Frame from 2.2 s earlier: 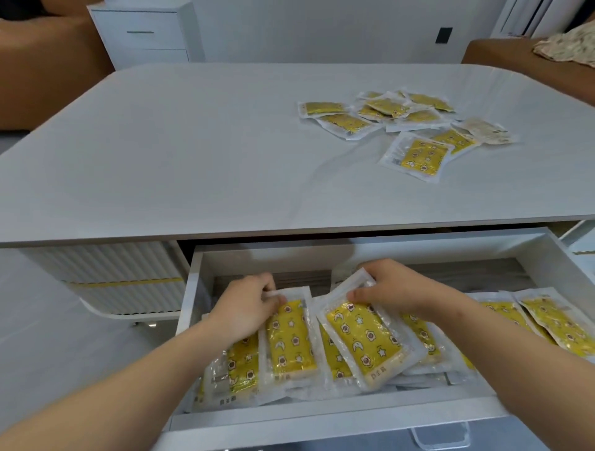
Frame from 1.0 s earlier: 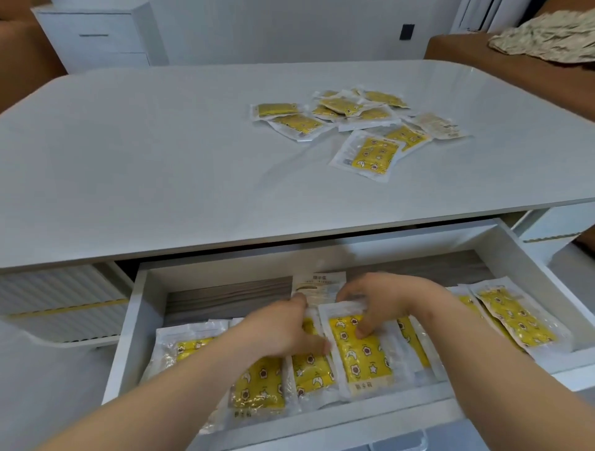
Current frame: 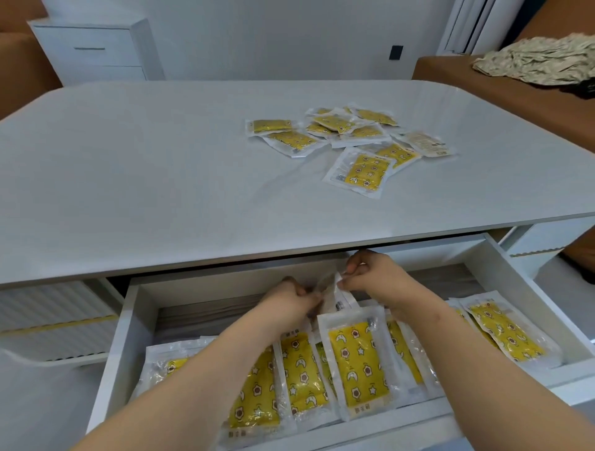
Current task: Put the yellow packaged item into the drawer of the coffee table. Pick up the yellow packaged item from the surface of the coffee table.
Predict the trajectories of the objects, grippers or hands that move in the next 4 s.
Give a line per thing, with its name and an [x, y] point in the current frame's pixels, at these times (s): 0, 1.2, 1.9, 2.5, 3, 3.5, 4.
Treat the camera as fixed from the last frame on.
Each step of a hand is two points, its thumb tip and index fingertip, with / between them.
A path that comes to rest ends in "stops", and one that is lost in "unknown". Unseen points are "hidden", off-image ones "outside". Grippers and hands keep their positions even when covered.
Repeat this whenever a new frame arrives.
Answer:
yellow packet: [337, 296] [411, 294] [437, 350] [435, 341] stops
yellow packet: [271, 126] [271, 126] [271, 126] [271, 126] [271, 126] [274, 126] [279, 140]
yellow packet: [292, 140] [292, 140] [292, 140] [292, 140] [301, 139] [303, 143] [300, 163]
left hand: [323, 287]/[312, 295] [344, 309]/[338, 294] [357, 325]/[342, 307] [349, 183]/[356, 183] [316, 154]/[308, 128] [321, 154]/[307, 133] [312, 174]/[306, 154]
right hand: [337, 285]/[346, 273] [416, 265]/[414, 262] [399, 298]/[387, 298] [401, 200]/[389, 187] [360, 161]/[372, 143] [354, 162]/[371, 148] [353, 164]/[359, 153]

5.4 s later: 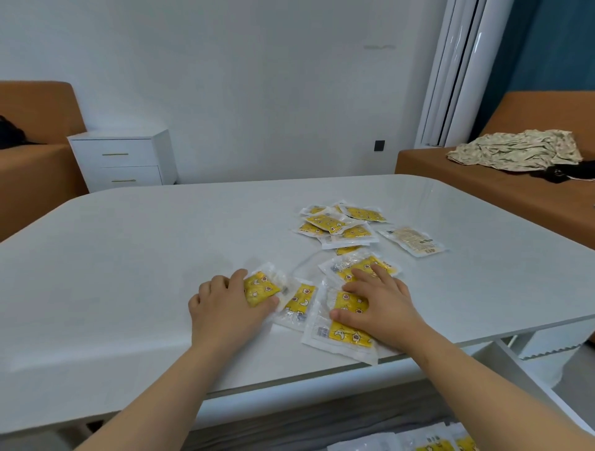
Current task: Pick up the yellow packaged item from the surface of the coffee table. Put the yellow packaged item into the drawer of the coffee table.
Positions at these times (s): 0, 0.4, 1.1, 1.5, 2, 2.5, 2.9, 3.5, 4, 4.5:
yellow packet: [260, 287] [256, 287] [295, 306] [287, 334] [341, 434] outside outside [426, 449] [435, 448] outside
yellow packet: [299, 302] [299, 302] [282, 300] [271, 299] [300, 381] [375, 399] [387, 408] [368, 410] [378, 408] outside
bunch of yellow packets: [351, 318] [358, 313] [361, 290] [378, 296] [432, 377] outside outside [536, 450] outside outside
left hand: [276, 290]/[246, 263] [265, 285]/[243, 279] [290, 291]/[294, 273] [293, 324]/[270, 307] [341, 411]/[313, 381] [412, 426]/[390, 408] [424, 428]/[399, 417] [406, 413]/[389, 412] [411, 418]/[401, 410] [399, 430]/[401, 421]
right hand: [327, 308]/[334, 281] [339, 296]/[354, 274] [363, 275]/[380, 253] [378, 277]/[398, 249] [446, 352]/[433, 332] [498, 429]/[496, 429] [485, 424]/[483, 421] [510, 411]/[509, 412] [442, 358]/[431, 357] [448, 408]/[450, 419]

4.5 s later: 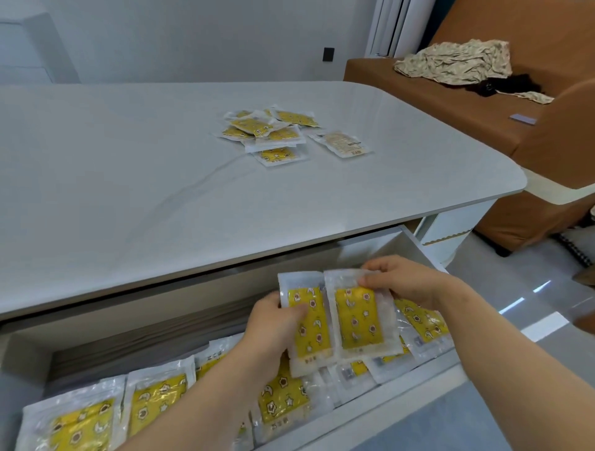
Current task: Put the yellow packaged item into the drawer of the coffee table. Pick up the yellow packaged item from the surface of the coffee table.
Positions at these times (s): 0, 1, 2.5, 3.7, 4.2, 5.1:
yellow packet: [359, 315] [317, 346] stops
yellow packet: [308, 321] [316, 363] hidden hidden hidden hidden
yellow packet: [342, 143] [342, 143] [320, 137] [327, 157] [321, 183] [232, 189]
yellow packet: [253, 126] [253, 126] [243, 132] [228, 152] [186, 182] [175, 181]
yellow packet: [281, 136] [281, 136] [282, 119] [277, 127] [232, 159] [232, 159]
left hand: [308, 302]/[310, 295] [302, 255]/[304, 245] [277, 147]/[267, 127] [266, 171]/[270, 158] [225, 227]/[224, 235] [215, 189]/[222, 171]
right hand: [352, 281]/[352, 289] [345, 237]/[339, 222] [315, 138]/[324, 123] [319, 170]/[316, 155] [322, 210]/[319, 200] [281, 153]/[286, 142]

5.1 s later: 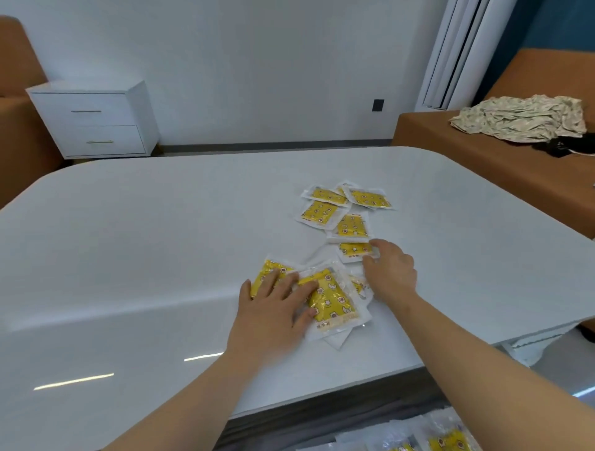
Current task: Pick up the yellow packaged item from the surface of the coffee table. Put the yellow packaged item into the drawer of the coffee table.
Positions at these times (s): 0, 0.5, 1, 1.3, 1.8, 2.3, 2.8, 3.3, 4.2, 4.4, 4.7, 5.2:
yellow packet: [328, 298] [319, 291] [315, 291] [314, 295] [305, 305] [307, 306] [310, 335] outside outside outside outside outside
yellow packet: [271, 278] [264, 260] [266, 275] [273, 293] [268, 312] [265, 328] outside hidden outside outside stops
yellow packet: [354, 293] [354, 293] [354, 293] [354, 293] [354, 293] [331, 278] [331, 296] outside outside outside outside outside
yellow packet: [355, 249] [347, 249] [388, 252] [389, 281] [361, 314] [360, 308] [360, 335] outside outside outside outside outside
left hand: [315, 300]/[316, 273] [308, 292]/[306, 268] [302, 291]/[302, 268] [301, 293]/[301, 274] [296, 290]/[276, 255] [300, 293]/[283, 256] [294, 315]/[286, 309] outside outside outside outside/[275, 450] outside/[288, 448]
right hand: [369, 253]/[370, 237] [370, 240]/[364, 233] [404, 262]/[413, 261] [395, 301]/[398, 300] [372, 301]/[397, 272] [334, 282]/[353, 257] [347, 286]/[353, 297] [316, 421]/[331, 430] outside/[279, 450] outside/[270, 440] [293, 445]/[286, 439] outside

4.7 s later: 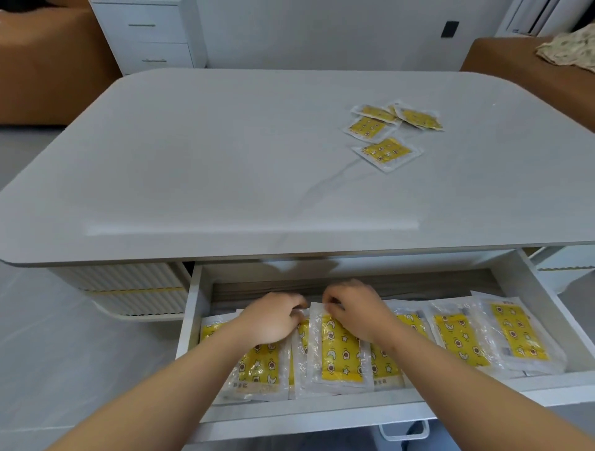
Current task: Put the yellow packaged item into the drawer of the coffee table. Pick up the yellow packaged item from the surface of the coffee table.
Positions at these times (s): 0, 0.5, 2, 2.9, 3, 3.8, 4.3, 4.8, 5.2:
yellow packet: [304, 342] [315, 348] hidden hidden hidden hidden hidden hidden hidden
yellow packet: [340, 349] [360, 354] hidden hidden hidden hidden hidden hidden hidden
yellow packet: [366, 127] [366, 127] [375, 131] [364, 187] [363, 198] [339, 224] [331, 222] stops
yellow packet: [377, 113] [377, 113] [384, 114] [364, 165] [359, 176] [354, 194] [502, 300] [459, 347] [453, 346]
yellow packet: [420, 119] [420, 119] [413, 115] [427, 178] [429, 188] [469, 226] [535, 316] [526, 335] [517, 337]
left hand: [303, 306]/[309, 301] [310, 304]/[319, 301] [384, 127]/[385, 102] [360, 170]/[367, 162] [360, 184]/[360, 165] [353, 189]/[346, 183] [480, 284]/[485, 294] [444, 349]/[454, 355] [475, 366]/[474, 319]
right hand: [324, 295]/[319, 294] [333, 310]/[324, 304] [395, 121]/[408, 104] [426, 183]/[427, 168] [429, 185]/[429, 178] [451, 221]/[481, 217] [530, 287]/[532, 282] [527, 325]/[529, 315] [539, 339]/[525, 331]

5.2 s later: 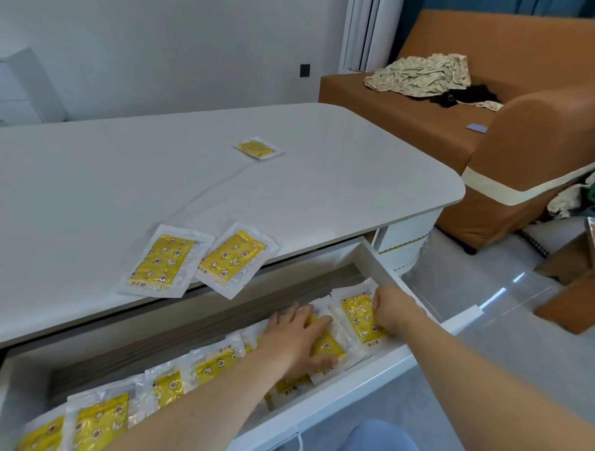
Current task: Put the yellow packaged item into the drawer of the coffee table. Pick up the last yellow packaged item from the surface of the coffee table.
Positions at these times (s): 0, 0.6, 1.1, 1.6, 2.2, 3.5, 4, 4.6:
yellow packet: [232, 256] [232, 256] [234, 256] [253, 336] [245, 375] hidden [289, 330] [289, 330]
yellow packet: [163, 260] [163, 260] [171, 270] [170, 383] [125, 433] hidden hidden [117, 436]
yellow packet: [324, 343] [312, 346] [312, 346] [312, 346] [312, 346] hidden hidden hidden
yellow packet: [257, 149] [257, 149] [257, 149] [257, 149] [257, 149] [252, 164] [226, 216] [191, 346]
left hand: [334, 357]/[332, 312] [273, 257]/[285, 257] [194, 249]/[190, 221] [192, 333]/[163, 344] [165, 359]/[172, 331] [206, 164]/[206, 158] [199, 212]/[200, 204] [150, 345]/[158, 320]
right hand: [382, 311]/[371, 308] [314, 232]/[312, 229] [229, 258]/[245, 211] [256, 319]/[229, 298] [236, 343]/[224, 319] [248, 159]/[251, 164] [213, 223]/[217, 218] [224, 326]/[221, 312]

